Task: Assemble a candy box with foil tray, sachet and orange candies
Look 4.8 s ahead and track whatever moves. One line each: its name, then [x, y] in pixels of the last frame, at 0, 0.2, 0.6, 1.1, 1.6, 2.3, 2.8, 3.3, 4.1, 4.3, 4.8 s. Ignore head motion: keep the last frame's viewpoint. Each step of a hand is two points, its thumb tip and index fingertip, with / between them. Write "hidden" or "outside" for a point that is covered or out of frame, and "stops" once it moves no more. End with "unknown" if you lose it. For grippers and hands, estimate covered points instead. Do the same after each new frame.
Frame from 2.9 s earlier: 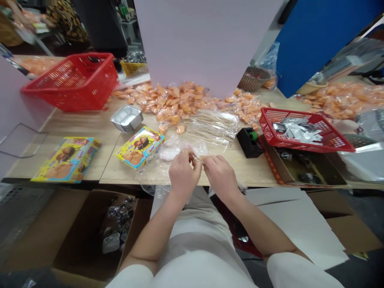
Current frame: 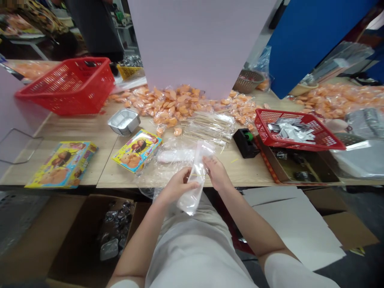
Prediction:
bundle of small clear plastic bags: [197, 176] [197, 174] [200, 170] [201, 174] [184, 166] [183, 167] [182, 166] [182, 167] [179, 163] [189, 154] [186, 161]
left hand: [200, 185]/[198, 174] [198, 183]/[196, 174] [204, 187]/[198, 175] [199, 196]/[202, 169] [179, 155]/[183, 156] [178, 150]/[178, 151] [171, 151]/[175, 150] [183, 152]/[177, 150] [165, 150]/[172, 149] [166, 157]/[177, 157] [181, 157]/[185, 154]
right hand: [203, 155]/[203, 156] [206, 153]/[205, 157] [206, 152]/[208, 153] [197, 153]/[197, 154] [191, 172]/[193, 178] [189, 171]/[193, 179] [188, 176]/[189, 174] [187, 172]/[191, 175] [187, 169]/[187, 171] [192, 161]/[192, 165] [191, 167]/[189, 169]

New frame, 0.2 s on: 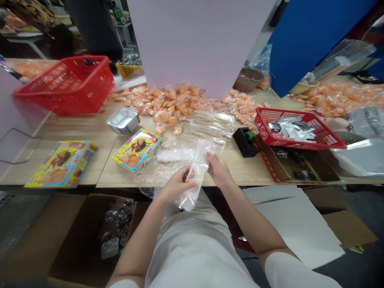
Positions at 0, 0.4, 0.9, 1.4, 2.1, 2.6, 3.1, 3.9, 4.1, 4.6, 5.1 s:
bundle of small clear plastic bags: [197, 174] [200, 170] [201, 173] [184, 166] [183, 166] [182, 166] [182, 166] [179, 163] [189, 153] [186, 161] [185, 167]
left hand: [198, 183]/[196, 173] [204, 186]/[198, 174] [199, 195]/[202, 169] [179, 155]/[183, 155] [178, 150]/[178, 150] [171, 150]/[175, 150] [183, 152]/[177, 150] [165, 150]/[172, 148] [166, 157]/[177, 156] [181, 157]/[185, 153] [180, 155]/[184, 156]
right hand: [206, 152]/[205, 157] [207, 152]/[208, 153] [197, 152]/[197, 153] [191, 171]/[193, 177] [189, 171]/[193, 179] [188, 175]/[189, 173] [187, 171]/[191, 174] [187, 169]/[187, 171] [192, 161]/[192, 164] [191, 167]/[189, 168] [195, 165]/[196, 168]

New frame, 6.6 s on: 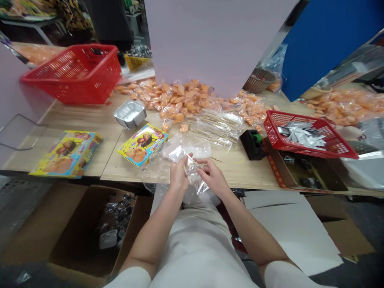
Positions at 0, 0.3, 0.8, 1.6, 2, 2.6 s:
bundle of small clear plastic bags: [190, 168] [189, 163] [189, 164] [189, 166] [194, 174] [210, 187]
left hand: [189, 155]/[188, 154] [193, 154]/[192, 154] [185, 152]/[192, 155] [191, 154]/[187, 149] [186, 148]/[184, 146] [175, 148]/[178, 144]
right hand: [197, 169]/[197, 164] [193, 165]/[197, 161] [194, 171]/[197, 172] [195, 176]/[198, 185] [192, 175]/[189, 175] [209, 186]/[205, 186]

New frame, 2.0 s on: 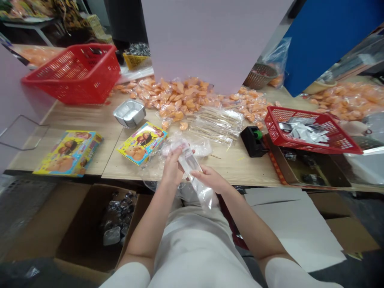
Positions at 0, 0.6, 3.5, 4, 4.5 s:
bundle of small clear plastic bags: [193, 172] [209, 184] hidden hidden [216, 176]
bundle of small clear plastic bags: [196, 148] [196, 148] [196, 148] [196, 148] [214, 156]
large clear plastic bag: [157, 168] [157, 168] [251, 174] [249, 217] [243, 207]
left hand: [184, 146]/[183, 144] [174, 146]/[177, 142] [239, 209]/[237, 176] outside [192, 163]/[201, 156]
right hand: [191, 172]/[189, 173] [208, 184]/[204, 183] unknown

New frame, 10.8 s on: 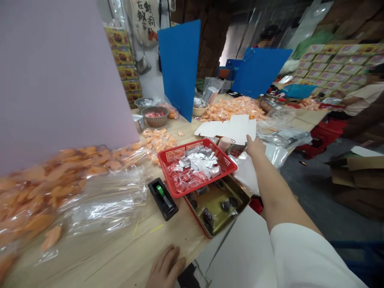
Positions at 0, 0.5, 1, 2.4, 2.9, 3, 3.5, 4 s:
flat candy box blank, white inside and yellow outside: [228, 130] [230, 128] [245, 106] outside outside outside outside outside
left hand: [185, 285]/[182, 260] [181, 269]/[182, 260] [185, 285]/[185, 260] unknown
right hand: [248, 145]/[248, 137] [248, 138]/[246, 139] [271, 100]/[274, 98] outside outside outside outside outside

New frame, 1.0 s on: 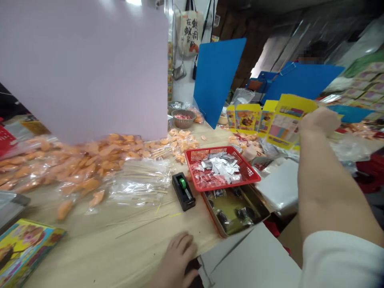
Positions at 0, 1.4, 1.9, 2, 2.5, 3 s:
flat candy box blank, white inside and yellow outside: [279, 120] [68, 278] [64, 285] [64, 286] [71, 282] [61, 282]
left hand: [193, 271]/[197, 249] outside outside outside outside outside
right hand: [310, 118]/[314, 117] [146, 254]/[130, 261] outside/[119, 270] outside/[119, 276] [128, 276]/[129, 267] outside/[83, 286]

